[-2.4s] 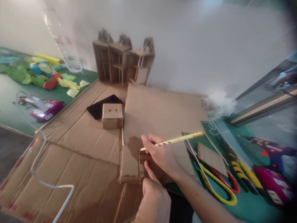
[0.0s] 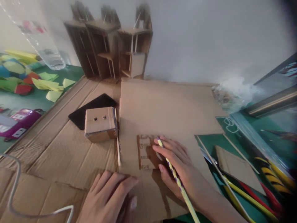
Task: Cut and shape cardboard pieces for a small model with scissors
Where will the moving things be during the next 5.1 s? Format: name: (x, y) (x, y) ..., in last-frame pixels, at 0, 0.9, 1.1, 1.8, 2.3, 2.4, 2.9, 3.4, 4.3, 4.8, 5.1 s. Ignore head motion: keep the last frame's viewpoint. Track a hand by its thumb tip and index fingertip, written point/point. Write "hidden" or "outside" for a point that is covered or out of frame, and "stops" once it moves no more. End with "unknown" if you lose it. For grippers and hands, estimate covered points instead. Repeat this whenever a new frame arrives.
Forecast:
yellow patterned pencil: (179, 183) (195, 190) (208, 184) (197, 184) (201, 179) (204, 183) (204, 184) (191, 191) (189, 189) stops
small printed cardboard rectangle: (150, 152) (152, 152) (150, 151) (149, 150) (149, 149) (149, 149) (144, 152) (141, 154) stops
right hand: (164, 163)/(153, 149) (167, 168)/(159, 165) (151, 158)/(146, 178) (138, 155)/(155, 178) (139, 155)/(151, 179) (139, 155)/(151, 179) (136, 155)/(140, 173) (131, 156)/(139, 175) (131, 156)/(136, 174) (130, 154)/(136, 174) (130, 154)/(137, 172)

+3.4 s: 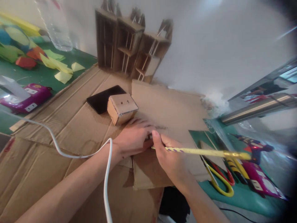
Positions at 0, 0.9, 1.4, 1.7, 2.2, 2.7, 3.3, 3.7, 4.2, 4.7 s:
yellow patterned pencil: (200, 152) (199, 150) (200, 150) (200, 150) (197, 144) (196, 142) (199, 135) (202, 137) (179, 116) (179, 119)
small printed cardboard rectangle: (154, 137) (154, 137) (154, 137) (154, 136) (153, 136) (153, 136) (162, 142) (157, 137) (154, 144) (153, 144)
left hand: (154, 140)/(155, 137) (153, 140)/(155, 138) (153, 140)/(155, 136) (151, 135)/(155, 135) (151, 136)/(155, 137) (149, 135)/(154, 138) (156, 141)/(153, 141) (167, 152)/(163, 141) (173, 158)/(168, 146) (174, 159)/(167, 149)
right hand: (154, 133)/(156, 149) (154, 133)/(154, 149) (153, 132)/(154, 149) (154, 131)/(154, 147) (154, 128)/(155, 143) (154, 126)/(155, 141) (181, 121)/(174, 136) (183, 120)/(177, 131) (148, 121)/(162, 132) (150, 123)/(164, 132)

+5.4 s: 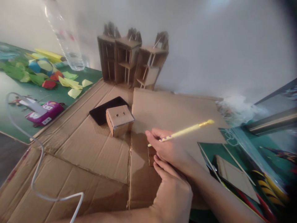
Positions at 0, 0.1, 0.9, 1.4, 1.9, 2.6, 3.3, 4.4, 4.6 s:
yellow patterned pencil: (181, 133) (177, 132) (180, 132) (182, 132) (182, 132) (179, 125) (180, 123) (180, 126) (180, 126)
right hand: (147, 132)/(160, 144) (147, 132)/(160, 143) (147, 128)/(159, 141) (146, 126)/(157, 139) (147, 126)/(157, 139) (149, 121)/(157, 135) (151, 120)/(159, 134) (150, 122)/(158, 136) (150, 122)/(157, 136)

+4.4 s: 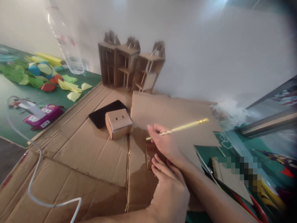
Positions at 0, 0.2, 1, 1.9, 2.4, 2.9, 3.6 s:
yellow patterned pencil: (177, 129) (176, 129) (178, 130) (248, 177) (253, 216) (235, 179) (229, 155)
small printed cardboard rectangle: (154, 154) (154, 154) (154, 154) (160, 161) (142, 161) (117, 162) (120, 163)
left hand: (174, 176)/(168, 162) (174, 176)/(168, 161) (174, 176)/(167, 160) (163, 183)/(165, 176) unknown
right hand: (148, 125)/(155, 139) (148, 125)/(155, 139) (148, 125)/(156, 139) (188, 140)/(181, 150) (238, 180)/(222, 164) (244, 171)/(232, 154) (253, 155)/(248, 148)

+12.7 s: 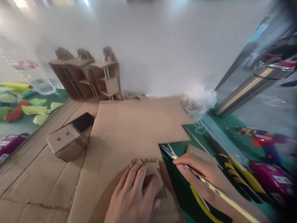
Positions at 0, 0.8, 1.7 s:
yellow patterned pencil: (213, 188) hidden (197, 175)
small printed cardboard rectangle: (149, 177) (110, 162) (144, 162)
left hand: (152, 190)/(155, 180) (107, 177)/(117, 161) (141, 174)/(151, 161)

